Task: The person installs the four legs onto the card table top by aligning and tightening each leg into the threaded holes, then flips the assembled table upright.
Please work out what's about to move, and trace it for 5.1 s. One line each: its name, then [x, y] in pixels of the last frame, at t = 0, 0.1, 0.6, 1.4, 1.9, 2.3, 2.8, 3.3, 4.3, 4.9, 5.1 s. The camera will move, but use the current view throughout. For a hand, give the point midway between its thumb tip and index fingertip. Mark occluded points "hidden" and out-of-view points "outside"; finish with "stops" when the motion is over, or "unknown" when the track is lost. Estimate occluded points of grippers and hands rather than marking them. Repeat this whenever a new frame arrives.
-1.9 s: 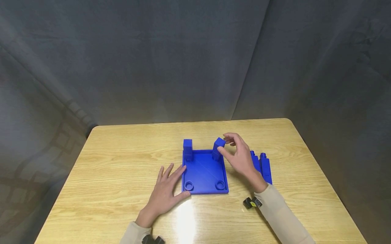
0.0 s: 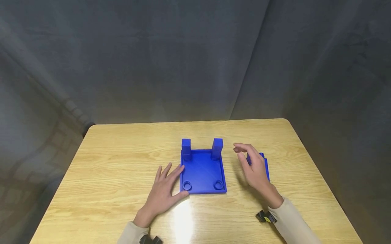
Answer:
blue square table leg: [249, 161] [249, 161] [249, 161] [249, 161] [253, 168] [250, 169] [248, 169] [248, 168] [250, 169] [252, 166] [254, 165]

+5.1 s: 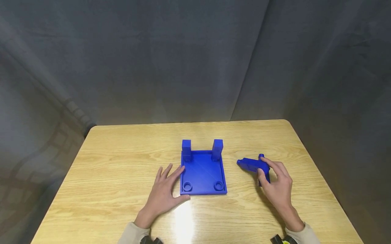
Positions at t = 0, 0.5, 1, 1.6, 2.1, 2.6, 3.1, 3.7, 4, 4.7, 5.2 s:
blue square table leg: [254, 165] [250, 162] [229, 162] [203, 172] [192, 179] [190, 180] stops
left hand: [189, 183] [190, 184] [189, 184] [182, 175] [183, 175] [183, 175] [183, 175] [182, 175] [181, 174] stops
right hand: [265, 166] [261, 161] [237, 160] [207, 169] [194, 176] [189, 177] [185, 179] [188, 177] [189, 177] [192, 180] [187, 180]

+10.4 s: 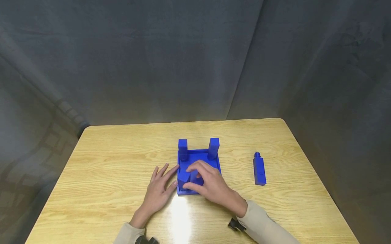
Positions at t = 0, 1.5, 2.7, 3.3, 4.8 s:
right hand: [186, 180] [185, 179] [185, 177] [211, 169] [264, 172]

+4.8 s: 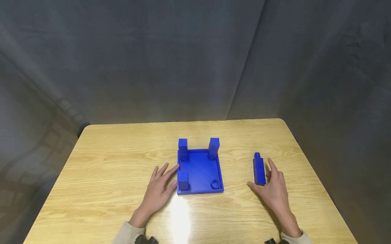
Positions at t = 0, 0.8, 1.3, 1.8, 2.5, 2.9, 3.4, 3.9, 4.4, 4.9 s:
blue square table leg: [259, 169] [261, 168] [263, 165] [264, 167] [255, 167] [239, 166] [223, 175] [219, 177] stops
right hand: [264, 173] [269, 172] [277, 168] [276, 169] [265, 165] [249, 162] [229, 171] [222, 173] stops

